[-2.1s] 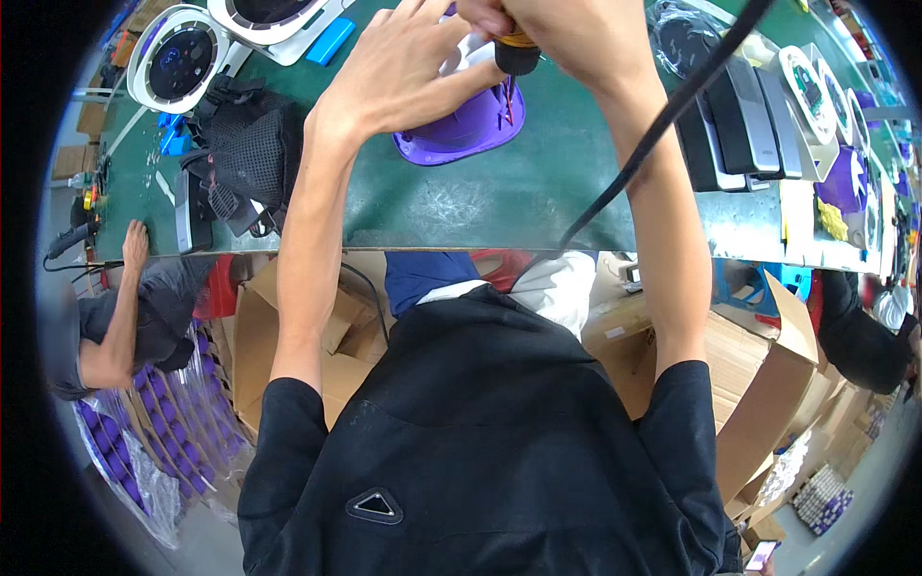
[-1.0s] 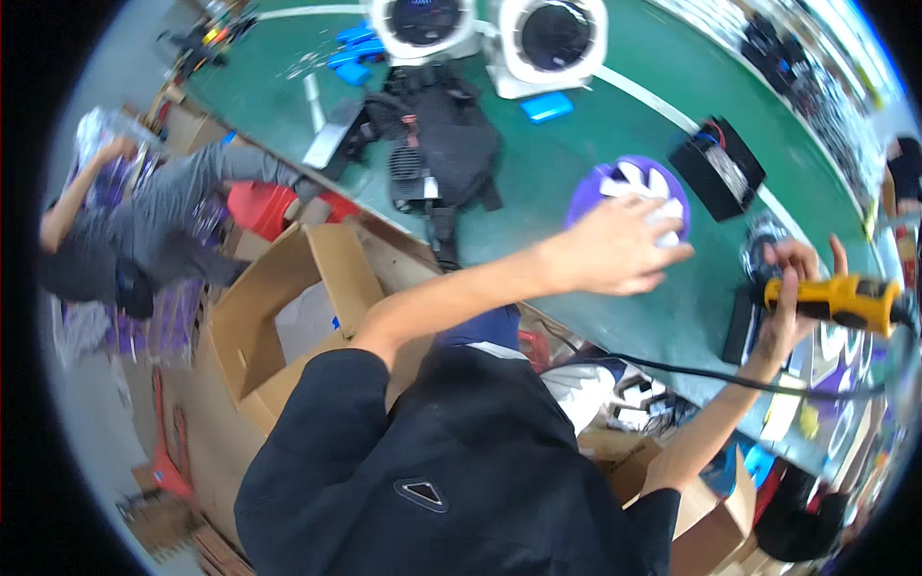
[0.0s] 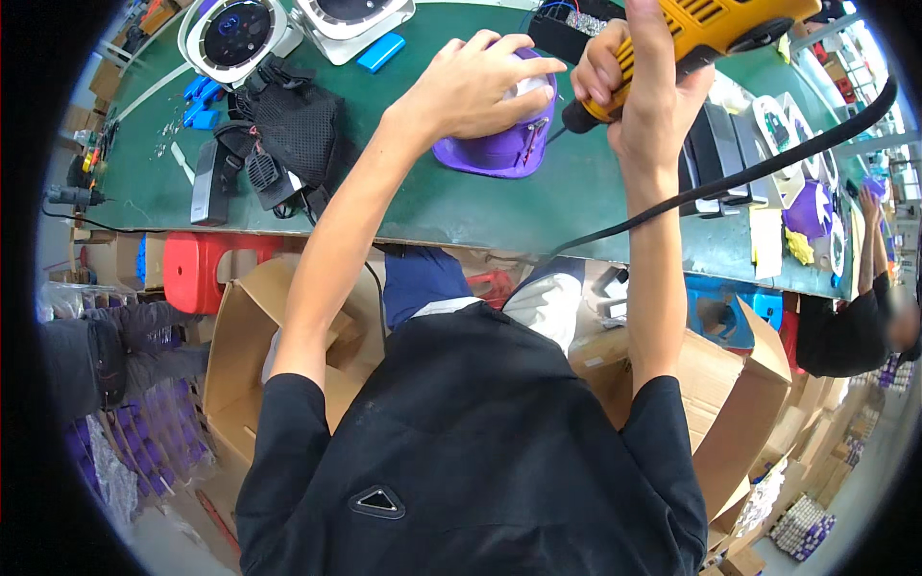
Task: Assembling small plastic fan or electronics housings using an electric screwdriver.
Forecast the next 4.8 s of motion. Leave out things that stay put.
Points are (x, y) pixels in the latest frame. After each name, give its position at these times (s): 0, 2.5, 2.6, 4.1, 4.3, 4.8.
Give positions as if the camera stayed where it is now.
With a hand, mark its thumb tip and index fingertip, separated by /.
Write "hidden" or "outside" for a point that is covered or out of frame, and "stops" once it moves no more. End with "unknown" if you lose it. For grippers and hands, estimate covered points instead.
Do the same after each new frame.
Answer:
yellow electric screwdriver: (689, 36) hidden (585, 83) (645, 61) (702, 56) (710, 66)
left hand: (538, 99)/(554, 69) (512, 88)/(504, 73) (510, 88)/(504, 73) (531, 90)/(545, 65) (536, 103)/(562, 81) (508, 134)/(549, 67)

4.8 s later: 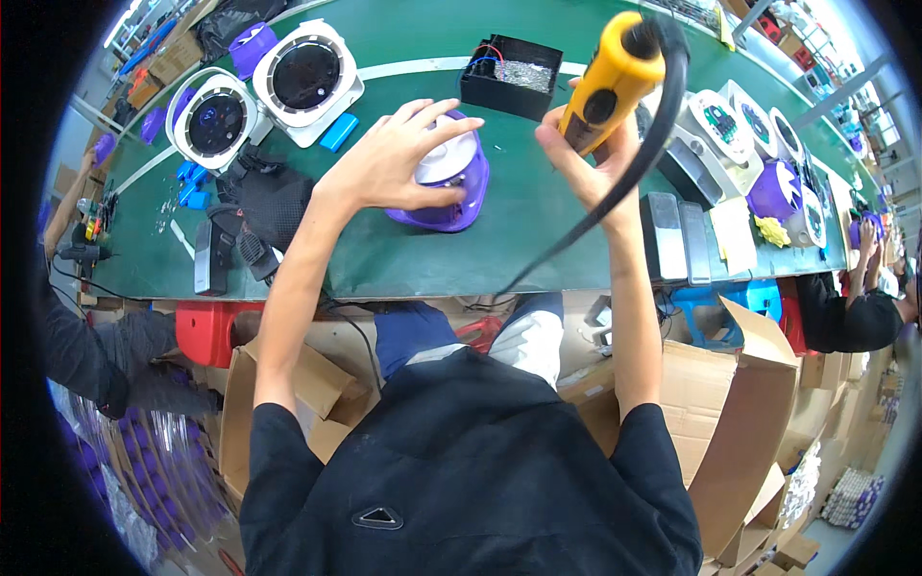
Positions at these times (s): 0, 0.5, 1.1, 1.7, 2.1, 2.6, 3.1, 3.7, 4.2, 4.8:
yellow electric screwdriver: (611, 84) (613, 102) (565, 99) (534, 118) (484, 110) (467, 102) (501, 93) (485, 104) (429, 87) (429, 87)
purple fan housing with white blades: (441, 170) (440, 166) (442, 168) (455, 171) (441, 171) (428, 172) (438, 160) (431, 174) (556, 177) (564, 162)
left hand: (451, 191)/(476, 123) (451, 188)/(475, 108) (463, 186)/(469, 121) (483, 180)/(478, 119) (461, 172)/(450, 123) (452, 160)/(445, 126) (465, 153)/(463, 111) (423, 201)/(441, 130) (546, 190)/(531, 120) (500, 131)/(515, 113)
right hand: (538, 128)/(569, 82) (535, 144)/(547, 126) (493, 191)/(505, 163) (491, 199)/(486, 185) (480, 196)/(484, 188) (463, 193)/(465, 182) (476, 185)/(474, 170) (459, 219)/(465, 189) (583, 225)/(627, 180) (608, 196)/(614, 176)

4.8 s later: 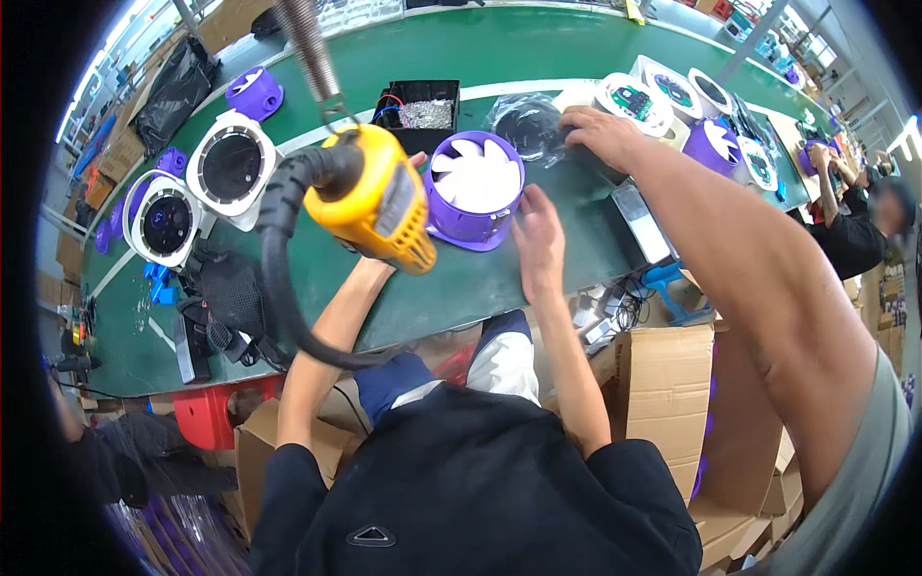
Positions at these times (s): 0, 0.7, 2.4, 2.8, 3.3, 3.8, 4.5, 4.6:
purple fan housing with white blades: (474, 187) (462, 194) (674, 67) stops
purple fan housing with white blades: hidden hidden hidden hidden (681, 480) (677, 477) (692, 467) (694, 462)
left hand: (404, 177)/(418, 153) (388, 202)/(400, 164) (412, 211)/(427, 209) (365, 181)/(375, 174) (334, 168)/(343, 161) (317, 170)/(326, 165) (379, 183)/(389, 182) (382, 185)/(392, 185)
right hand: (522, 208)/(531, 183) (503, 203)/(497, 172) (719, 70)/(719, 90) (764, 332)/(747, 352) (678, 412)/(687, 410) (674, 479)/(687, 470) (692, 473)/(701, 472) (697, 470)/(705, 470)

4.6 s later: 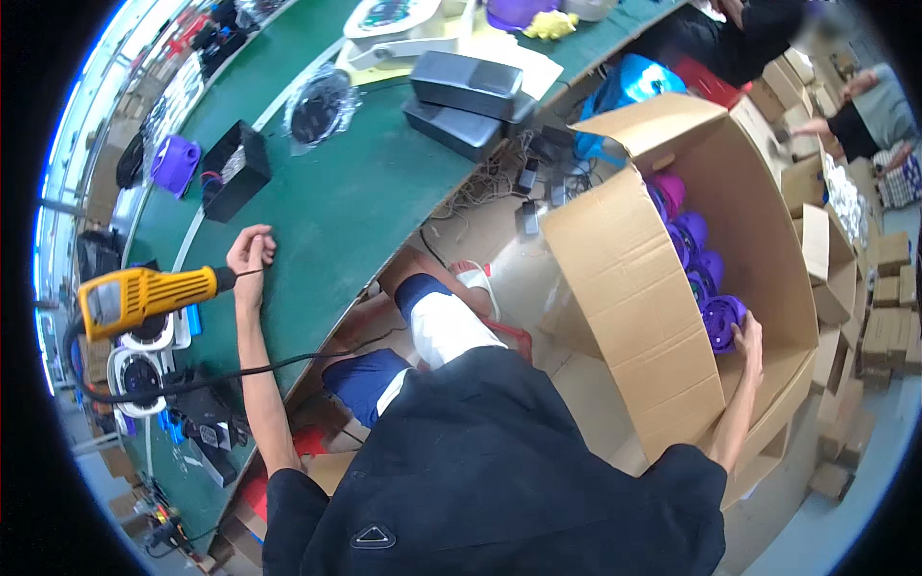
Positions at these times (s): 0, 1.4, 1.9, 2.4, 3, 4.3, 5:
yellow electric screwdriver: (147, 295) (147, 295) (157, 163) (157, 178) (146, 219) (170, 205) (138, 217)
purple fan housing with white blades: (723, 321) (243, 238) (224, 294) (263, 296) (219, 286) (216, 268) (211, 268)
left hand: (258, 234)/(267, 228) (261, 281)/(249, 250) (199, 303)/(208, 299) (223, 310)/(238, 307) (257, 301)/(211, 257) (243, 269)/(212, 234) (245, 271)/(214, 234)
right hand: (733, 326)/(743, 322) (252, 286)/(189, 194) (151, 98)/(141, 123) (135, 173)/(154, 177) (120, 232)/(139, 231) (142, 215)/(161, 219) (109, 202)/(132, 212)

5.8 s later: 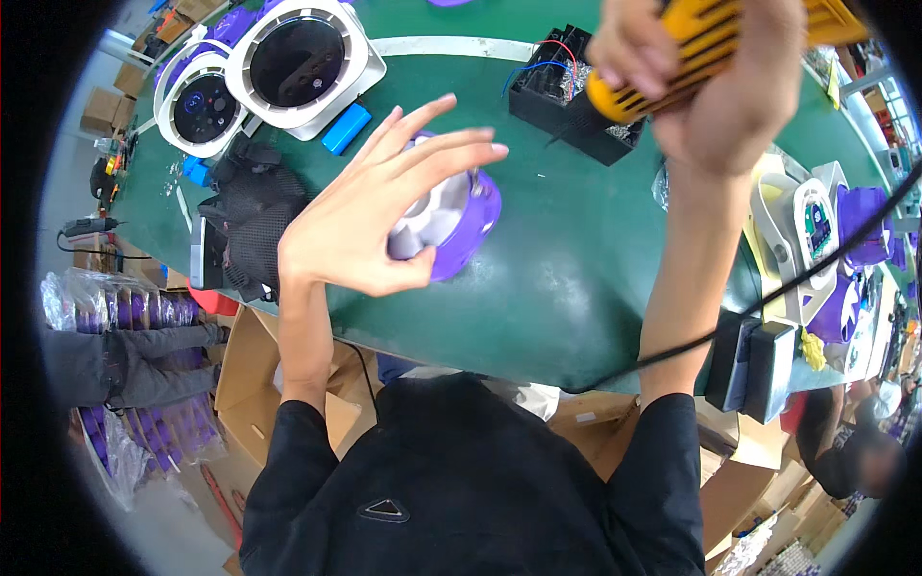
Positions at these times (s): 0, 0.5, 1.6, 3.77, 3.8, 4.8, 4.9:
yellow electric screwdriver: (706, 40) (540, 99) (482, 139) (522, 94) (523, 94) (534, 86) (528, 77)
left hand: (442, 245)/(480, 131) (446, 152)/(434, 129) (441, 144)/(432, 143) (453, 230)/(462, 138) stops
right hand: outside outside outside outside outside outside/(395, 29) outside/(393, 31)

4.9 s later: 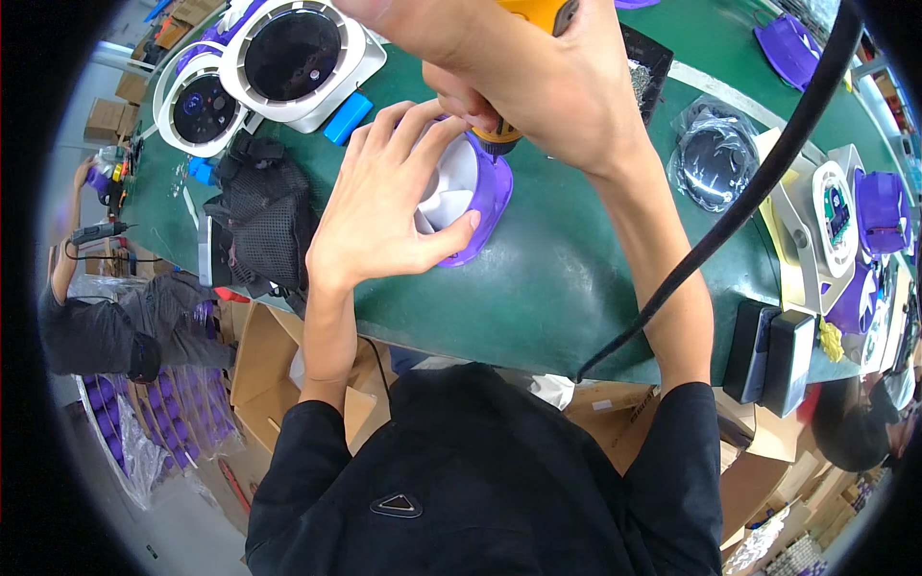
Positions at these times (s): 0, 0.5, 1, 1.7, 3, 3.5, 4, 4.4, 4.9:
yellow electric screwdriver: (521, 43) (487, 16) (554, 32) (708, 25) (704, 62) (615, 1) (607, 14) (600, 11) outside
purple fan housing with white blades: (451, 192) (452, 193) (451, 191) (414, 182) (426, 176) (486, 153) stops
left hand: (463, 216)/(469, 122) (463, 220)/(463, 129) (465, 219)/(471, 124) (459, 210)/(470, 180) (410, 228)/(460, 114) (480, 197)/(478, 77) stops
right hand: outside/(372, 6) outside/(343, 4) outside unknown

